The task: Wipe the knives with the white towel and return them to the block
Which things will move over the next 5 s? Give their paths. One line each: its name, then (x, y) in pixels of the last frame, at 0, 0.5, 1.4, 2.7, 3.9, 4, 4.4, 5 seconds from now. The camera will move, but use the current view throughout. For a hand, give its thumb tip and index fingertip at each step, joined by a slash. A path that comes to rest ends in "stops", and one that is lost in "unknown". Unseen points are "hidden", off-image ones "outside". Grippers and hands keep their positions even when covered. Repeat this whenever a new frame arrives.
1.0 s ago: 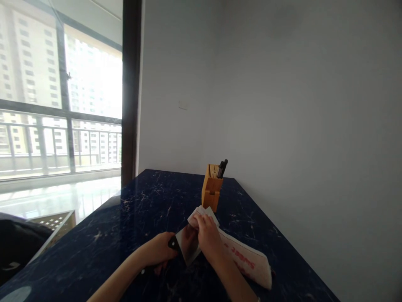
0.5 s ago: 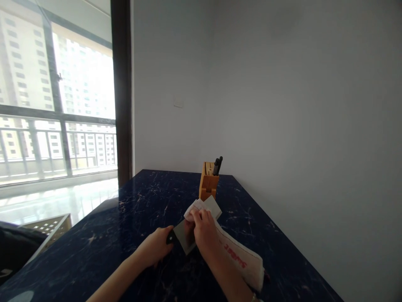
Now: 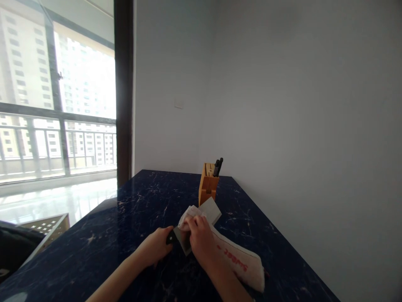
white towel with red lettering: (230, 251) (224, 245) (240, 257) (231, 267) (237, 275) (239, 275) (240, 280) (234, 278)
left hand: (170, 242)/(175, 241) (169, 243)/(175, 240) (169, 241)/(174, 240) (171, 243)/(175, 237) (169, 239)/(174, 227) (170, 240)/(175, 227) (172, 242)/(176, 232) (173, 240)/(175, 233)
right hand: (195, 226)/(186, 219) (219, 212)/(212, 202) (200, 240)/(193, 232) (184, 234)/(179, 233) (185, 237)/(181, 237) (188, 233)/(183, 233) (186, 237)/(180, 235) (185, 235)/(180, 234)

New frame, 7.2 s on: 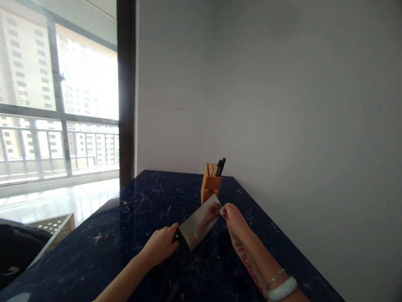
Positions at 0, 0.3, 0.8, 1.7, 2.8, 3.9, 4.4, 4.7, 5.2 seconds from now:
white towel with red lettering: (241, 255) (235, 249) (236, 250) (245, 259) (241, 261) (238, 251) (239, 251) (238, 252) (242, 253)
right hand: (226, 215)/(222, 216) (220, 204)/(217, 202) (193, 224)/(187, 224) (200, 236)/(194, 235) (194, 236)/(186, 237) (199, 233)/(189, 228) (198, 234)/(189, 230) (198, 235)/(189, 230) (207, 225)/(199, 218)

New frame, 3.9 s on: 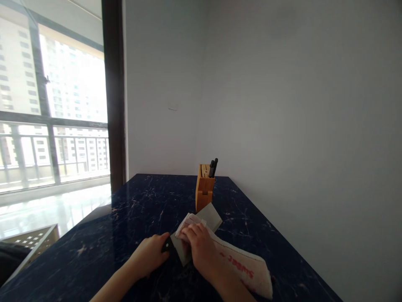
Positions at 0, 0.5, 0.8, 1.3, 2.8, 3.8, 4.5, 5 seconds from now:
steel cleaver with black handle: (195, 232) (195, 231) (194, 231) (189, 232) (142, 192) (191, 229) (187, 233) (187, 232)
white towel with red lettering: (232, 256) (232, 255) (232, 256) (236, 257) (242, 260) (233, 255) (239, 253) (243, 255)
left hand: (165, 250)/(169, 245) (165, 250)/(168, 247) (165, 250)/(169, 246) (164, 249)/(168, 247) (161, 220)/(156, 223) (175, 253)/(164, 248) (177, 252)/(165, 251) (176, 253)/(165, 252)
right hand: (190, 239)/(180, 234) (190, 240)/(180, 237) (190, 241)/(180, 236) (199, 230)/(191, 223) (211, 223)/(204, 215) (227, 215)/(226, 208) (201, 230)/(195, 229) (209, 225)/(205, 222)

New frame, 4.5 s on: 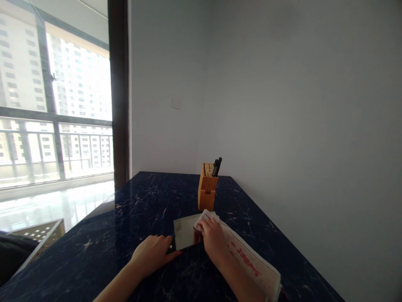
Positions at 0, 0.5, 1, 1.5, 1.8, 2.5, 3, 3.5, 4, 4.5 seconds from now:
white towel with red lettering: (242, 253) (246, 254) (244, 253) (244, 252) (244, 252) (244, 252) (244, 252) (243, 252) (250, 253) (250, 256)
right hand: (205, 228)/(198, 227) (212, 224)/(208, 221) (208, 227)/(201, 226) (208, 228)/(201, 226) (209, 228)/(201, 225) (209, 228)/(202, 225) (209, 228)/(202, 226) (208, 228)/(202, 225) (220, 220)/(215, 218) (217, 217)/(212, 213)

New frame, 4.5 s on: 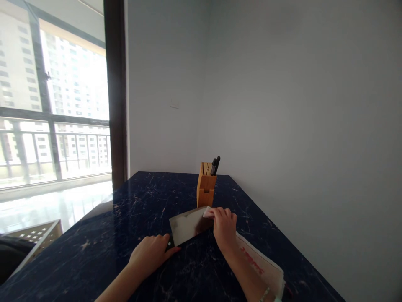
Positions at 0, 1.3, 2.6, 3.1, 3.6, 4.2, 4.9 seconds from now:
white towel with red lettering: (248, 253) (236, 235) (226, 236) (227, 242) (228, 244) (227, 242) (236, 240)
right hand: (215, 215)/(210, 212) (216, 229)/(211, 226) (192, 223)/(186, 212) (191, 226)/(185, 219) (190, 233)/(185, 229) (192, 233)/(188, 231) (201, 227)/(196, 222)

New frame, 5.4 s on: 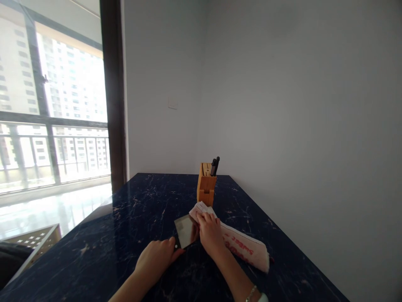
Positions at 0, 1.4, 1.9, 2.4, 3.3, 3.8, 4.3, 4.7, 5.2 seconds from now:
white towel with red lettering: (234, 240) (234, 241) (234, 241) (234, 241) (222, 241) (229, 238) (244, 242) (251, 251) (224, 250)
right hand: (201, 223)/(194, 214) (201, 221)/(194, 216) (201, 222)/(194, 217) (201, 222)/(193, 216) (188, 229)/(181, 223) (200, 224)/(192, 216) (214, 219)/(209, 215) (216, 225)/(210, 223) (185, 236)/(183, 227)

